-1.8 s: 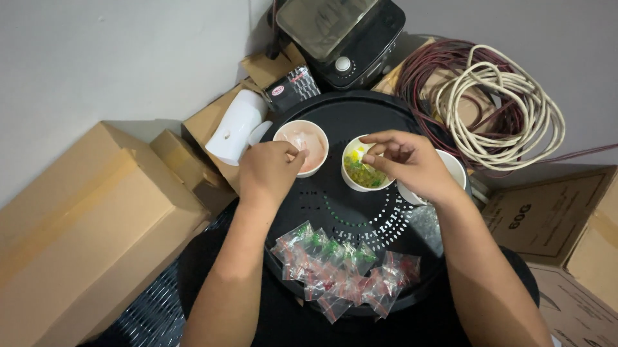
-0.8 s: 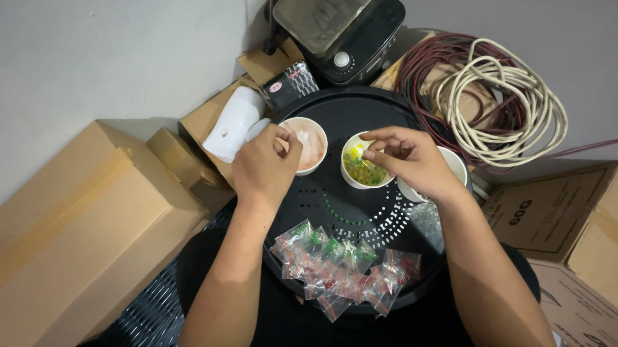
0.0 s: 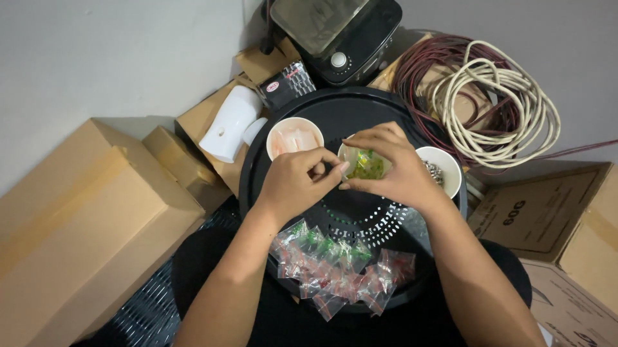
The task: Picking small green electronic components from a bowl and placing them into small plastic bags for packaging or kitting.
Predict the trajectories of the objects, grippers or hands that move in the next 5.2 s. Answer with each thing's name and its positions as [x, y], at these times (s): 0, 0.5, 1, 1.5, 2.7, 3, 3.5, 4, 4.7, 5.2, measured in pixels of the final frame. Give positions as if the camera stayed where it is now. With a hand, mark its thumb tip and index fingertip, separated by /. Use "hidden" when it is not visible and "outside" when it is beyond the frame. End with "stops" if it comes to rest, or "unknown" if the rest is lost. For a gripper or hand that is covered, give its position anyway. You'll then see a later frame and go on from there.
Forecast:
small clear zip bag: [348, 161] [354, 162] [351, 159] [349, 162] [361, 159] [357, 157] [346, 167] [359, 163] [354, 160] [307, 144]
left hand: [341, 166]/[338, 169] [350, 168]/[349, 158] [343, 159]/[345, 147] [342, 155]/[343, 152] [349, 153]/[352, 152] [345, 150]/[354, 156] [336, 140]/[346, 146] [347, 151]/[355, 157] [360, 169]/[353, 150] [332, 147]/[313, 120]
right hand: [344, 187]/[345, 144] [347, 174]/[352, 144] [351, 167]/[352, 148] [355, 162]/[356, 152] [369, 159]/[374, 148] [370, 161]/[373, 151] [359, 178]/[360, 167] [371, 168]/[372, 155] [362, 163]/[364, 151] [319, 196]/[321, 192]

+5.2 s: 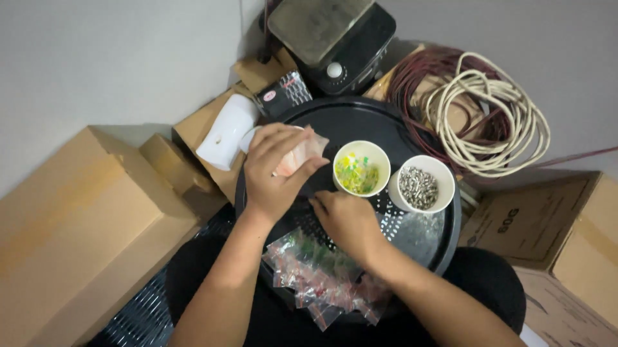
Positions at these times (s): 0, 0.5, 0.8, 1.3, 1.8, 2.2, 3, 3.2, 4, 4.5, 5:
small clear zip bag: [303, 152] [309, 155] [302, 156] [324, 164] [321, 162] [314, 158] [309, 153] [310, 156] [329, 158] stops
small green LED: hidden hidden hidden hidden hidden hidden hidden [372, 141] [345, 152] [340, 151] hidden
left hand: [328, 155]/[309, 129] [331, 157]/[320, 132] [322, 151]/[316, 129] [346, 170]/[340, 143] [341, 166]/[334, 142] [333, 159]/[326, 138] [325, 149]/[319, 134] [326, 151]/[323, 137] [343, 170]/[331, 137] [335, 159]/[333, 139] [337, 161]/[334, 141]
right hand: [316, 203]/[318, 199] [315, 201]/[327, 210] [315, 195]/[320, 189] [366, 149]/[367, 146] [364, 142]/[358, 149] [322, 212]/[329, 208] [330, 190]/[334, 185] [373, 144]/[371, 139] [354, 152]/[352, 149] [353, 156]/[346, 148] [349, 162]/[345, 151]

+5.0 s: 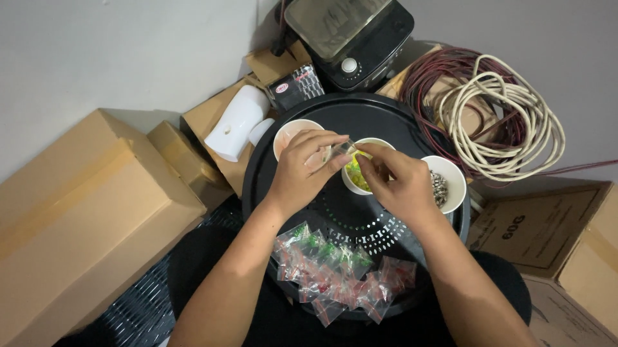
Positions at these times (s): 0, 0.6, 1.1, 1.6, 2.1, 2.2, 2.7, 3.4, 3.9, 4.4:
small clear zip bag: [339, 153] [342, 158] [322, 144] [327, 147] [330, 147] [328, 146] [343, 159] [341, 151] [343, 155] [332, 152]
left hand: [350, 157]/[348, 136] [354, 159]/[351, 136] [343, 150]/[334, 124] [347, 157]/[336, 127] [350, 161]/[339, 130] [347, 158]/[335, 129] [360, 170]/[352, 144] [354, 157]/[345, 135] [358, 162]/[349, 141] [352, 157]/[344, 133]
right hand: [361, 159]/[358, 148] [358, 153]/[356, 149] [339, 180]/[337, 173] [331, 215]/[337, 216] [331, 212]/[330, 208] [332, 210]/[328, 201] [380, 144]/[380, 138] [340, 208]/[337, 204] [329, 211]/[335, 210] [387, 138]/[388, 131]

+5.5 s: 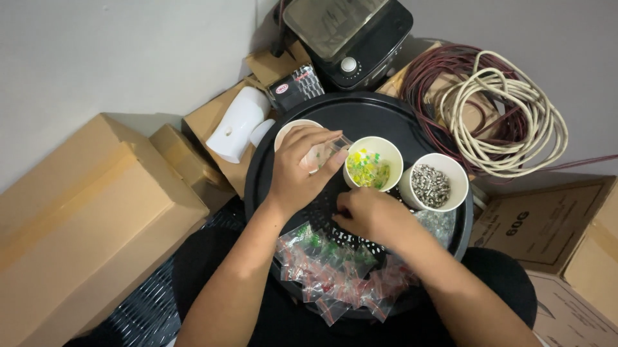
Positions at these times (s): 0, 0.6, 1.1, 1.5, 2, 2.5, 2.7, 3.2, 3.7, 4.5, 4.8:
small clear zip bag: [331, 150] [323, 147] [346, 164] [340, 149] [348, 156] [339, 147] [343, 150] [343, 153] [343, 165] [339, 157] [339, 158]
small green LED: hidden hidden [373, 143] [353, 136] hidden hidden hidden hidden hidden hidden hidden
left hand: [347, 153]/[340, 131] [339, 148]/[333, 128] [362, 171]/[356, 148] [355, 159]/[344, 126] [362, 166]/[356, 138] [356, 153]/[343, 131] [357, 156]/[348, 136] [352, 156]/[345, 136] [358, 169]/[354, 148] [352, 162]/[344, 143] [352, 162]/[345, 145]
right hand: [340, 218]/[342, 214] [358, 168]/[356, 162] [373, 146]/[374, 141] [373, 156]/[372, 155] [388, 160]/[359, 142] [347, 225]/[353, 220] [348, 221]/[353, 222] [351, 202]/[345, 196] [387, 142]/[388, 138] [353, 220]/[351, 207] [345, 230]/[350, 227]

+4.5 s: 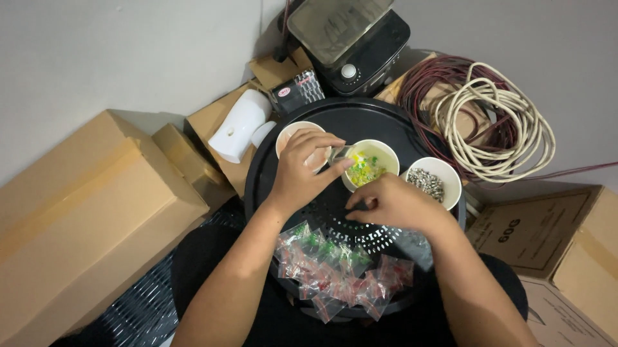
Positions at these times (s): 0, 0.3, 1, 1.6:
right hand: [351, 218]/[349, 206] [342, 230]/[347, 227] [340, 229]/[347, 227] [395, 141]/[395, 140]

